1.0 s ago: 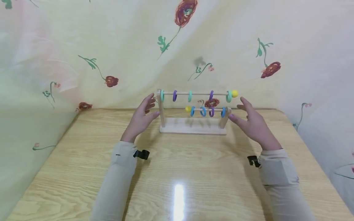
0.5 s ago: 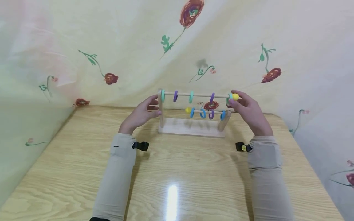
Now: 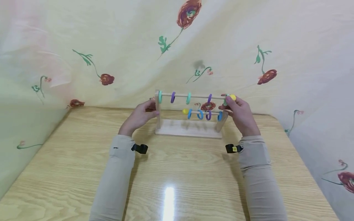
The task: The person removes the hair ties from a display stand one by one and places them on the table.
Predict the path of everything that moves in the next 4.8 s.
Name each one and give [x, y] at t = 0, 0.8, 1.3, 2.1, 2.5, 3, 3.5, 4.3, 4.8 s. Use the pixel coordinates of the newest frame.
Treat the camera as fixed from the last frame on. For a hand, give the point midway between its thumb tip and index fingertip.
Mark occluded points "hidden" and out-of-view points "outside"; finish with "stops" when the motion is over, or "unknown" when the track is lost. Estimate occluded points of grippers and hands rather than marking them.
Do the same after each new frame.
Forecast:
mint green hair tie: [226, 101] [231, 98] [237, 97] [238, 103] [229, 110] [220, 114] [214, 115] [203, 122] [193, 130]
right hand: [230, 100] [234, 94] [240, 94] [240, 102] [232, 111] [224, 114] [218, 115] [207, 122] [196, 130]

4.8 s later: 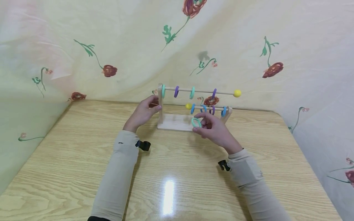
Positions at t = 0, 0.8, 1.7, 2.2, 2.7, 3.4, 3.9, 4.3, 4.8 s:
mint green hair tie: [196, 123] [183, 133] [175, 141] stops
purple hair tie: [214, 94] [214, 94] [214, 94] [214, 94] [214, 94] [213, 89] [217, 87] [221, 87] [230, 88]
right hand: [200, 124] [185, 134] [180, 139] [180, 141] [194, 115] [216, 86] [217, 87] [221, 87] [231, 87]

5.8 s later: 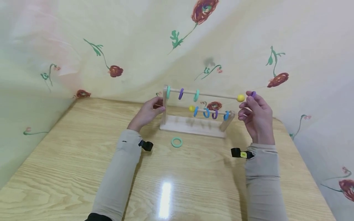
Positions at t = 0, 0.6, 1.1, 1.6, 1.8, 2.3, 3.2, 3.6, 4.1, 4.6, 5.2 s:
purple hair tie: [253, 95] [229, 105] [214, 119] [201, 133] [197, 136] [194, 142] [191, 145] stops
right hand: [252, 94] [231, 105] [215, 120] [204, 135] [200, 139] [196, 143] [196, 146] [196, 146] [200, 133] [203, 102] [201, 92]

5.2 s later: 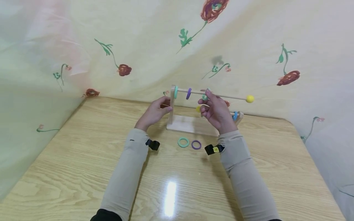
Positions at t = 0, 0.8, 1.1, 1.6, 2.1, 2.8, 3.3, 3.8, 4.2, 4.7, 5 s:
mint green hair tie: [205, 96] [226, 94] [234, 95] [245, 98] [249, 99] [249, 108] [240, 113] [231, 120] [215, 128] [213, 139] [210, 144]
right hand: [209, 91] [230, 90] [239, 91] [249, 93] [252, 94] [253, 103] [242, 110] [234, 117] [218, 129] [214, 141] [213, 145]

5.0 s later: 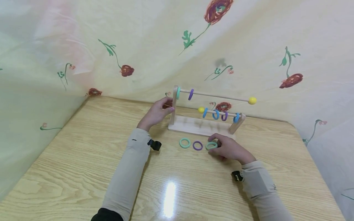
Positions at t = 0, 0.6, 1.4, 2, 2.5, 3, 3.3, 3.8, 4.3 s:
purple hair tie: [191, 95] [191, 95] [191, 95] [191, 95] [191, 95] [191, 93] [192, 93] [193, 92] [198, 91]
right hand: [214, 147] [216, 147] [217, 147] [209, 120] [201, 100] [195, 95] [194, 94] [195, 95] [200, 94]

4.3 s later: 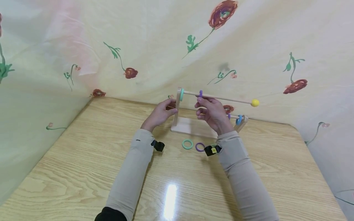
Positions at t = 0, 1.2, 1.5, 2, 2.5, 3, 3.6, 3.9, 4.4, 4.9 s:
purple hair tie: [201, 95] [219, 98] [228, 98] [237, 100] [245, 101] [251, 104] [255, 103] [256, 102] [260, 107] [257, 114]
right hand: [203, 98] [221, 101] [230, 101] [239, 102] [247, 102] [255, 105] [259, 104] [261, 104] [262, 110] [257, 116]

